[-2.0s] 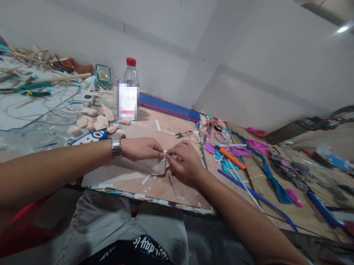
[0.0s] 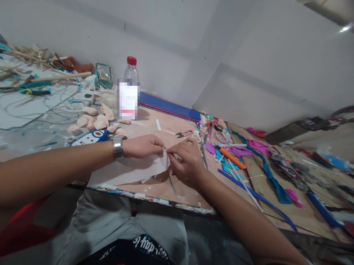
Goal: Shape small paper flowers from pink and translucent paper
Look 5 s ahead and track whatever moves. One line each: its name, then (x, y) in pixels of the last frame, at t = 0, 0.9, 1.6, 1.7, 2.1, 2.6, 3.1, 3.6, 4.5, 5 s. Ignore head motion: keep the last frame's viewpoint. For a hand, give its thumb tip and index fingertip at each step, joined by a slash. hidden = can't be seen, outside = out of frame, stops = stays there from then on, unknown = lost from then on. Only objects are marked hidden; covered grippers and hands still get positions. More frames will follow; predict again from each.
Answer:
translucent white paper strip: (133, 170) (130, 169) (132, 166) (132, 166) (132, 168) (134, 169) (132, 173) (129, 181) (136, 169) (137, 168)

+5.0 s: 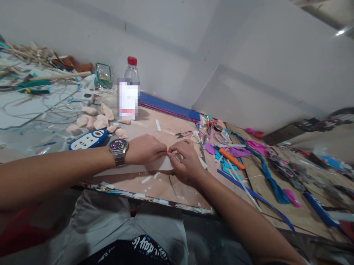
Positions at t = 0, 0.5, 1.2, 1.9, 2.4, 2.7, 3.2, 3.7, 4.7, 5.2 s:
left hand: (166, 153)/(160, 155) (166, 154)/(160, 158) (167, 156)/(155, 159) (164, 161)/(158, 161) (163, 159)/(158, 162) (168, 155)/(157, 160) (167, 154)/(160, 158) (165, 154)/(160, 157) (166, 155)/(160, 160) (166, 154)/(156, 159)

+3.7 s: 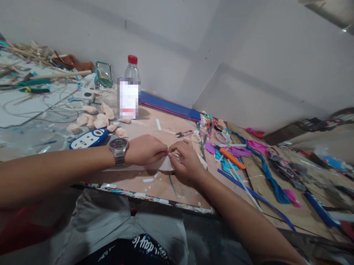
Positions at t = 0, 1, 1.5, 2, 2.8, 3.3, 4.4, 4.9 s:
translucent white paper strip: (141, 167) (139, 170) (137, 174) (134, 176) (145, 165) (154, 164) (149, 167) (142, 168)
left hand: (166, 154)/(161, 156) (166, 155)/(161, 159) (166, 154)/(157, 159) (165, 154)/(157, 159) (168, 151)/(162, 154) (169, 152)/(162, 154) (164, 152)/(164, 155) (161, 158)/(155, 162)

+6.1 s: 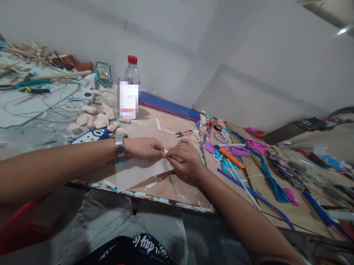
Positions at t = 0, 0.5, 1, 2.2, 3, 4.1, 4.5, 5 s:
translucent white paper strip: (142, 170) (141, 171) (143, 166) (158, 160) (149, 165) (144, 170) (144, 170) (143, 166)
left hand: (170, 157)/(159, 161) (168, 160)/(157, 161) (166, 152)/(159, 157) (166, 149)/(161, 151) (165, 150)/(161, 154) (168, 154)/(160, 158) (165, 158)/(160, 158) (161, 155)/(157, 157)
right hand: (167, 156)/(166, 157) (167, 156)/(165, 159) (167, 153)/(166, 153) (169, 150)/(169, 151) (171, 150)/(170, 151) (168, 151)/(167, 152) (167, 152)/(167, 152) (166, 154)/(165, 152)

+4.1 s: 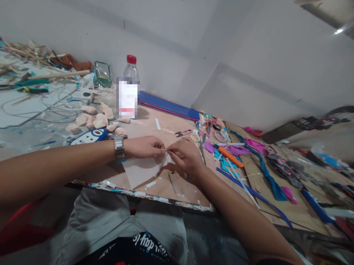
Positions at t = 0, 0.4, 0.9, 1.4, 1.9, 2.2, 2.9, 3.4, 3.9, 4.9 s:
translucent white paper strip: (144, 169) (144, 170) (143, 166) (143, 170) (144, 174) (145, 168) (146, 167) (146, 164) (147, 162) (155, 161)
left hand: (167, 154)/(159, 158) (165, 158)/(159, 158) (161, 155)/(157, 157) (161, 157)/(161, 160) (167, 158)/(159, 159) (162, 161)/(161, 161) (164, 151)/(162, 159) (167, 152)/(159, 156) stops

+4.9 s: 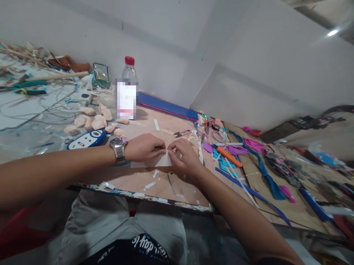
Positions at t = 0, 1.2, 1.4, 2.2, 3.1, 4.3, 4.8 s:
translucent white paper strip: (154, 162) (149, 164) (149, 166) (154, 163) (150, 161) (163, 157) (164, 158)
left hand: (166, 151)/(162, 153) (167, 157)/(161, 160) (167, 155)/(160, 160) (156, 160)/(158, 164) (167, 156)/(163, 162) (165, 151)/(161, 154) (165, 150)/(159, 153)

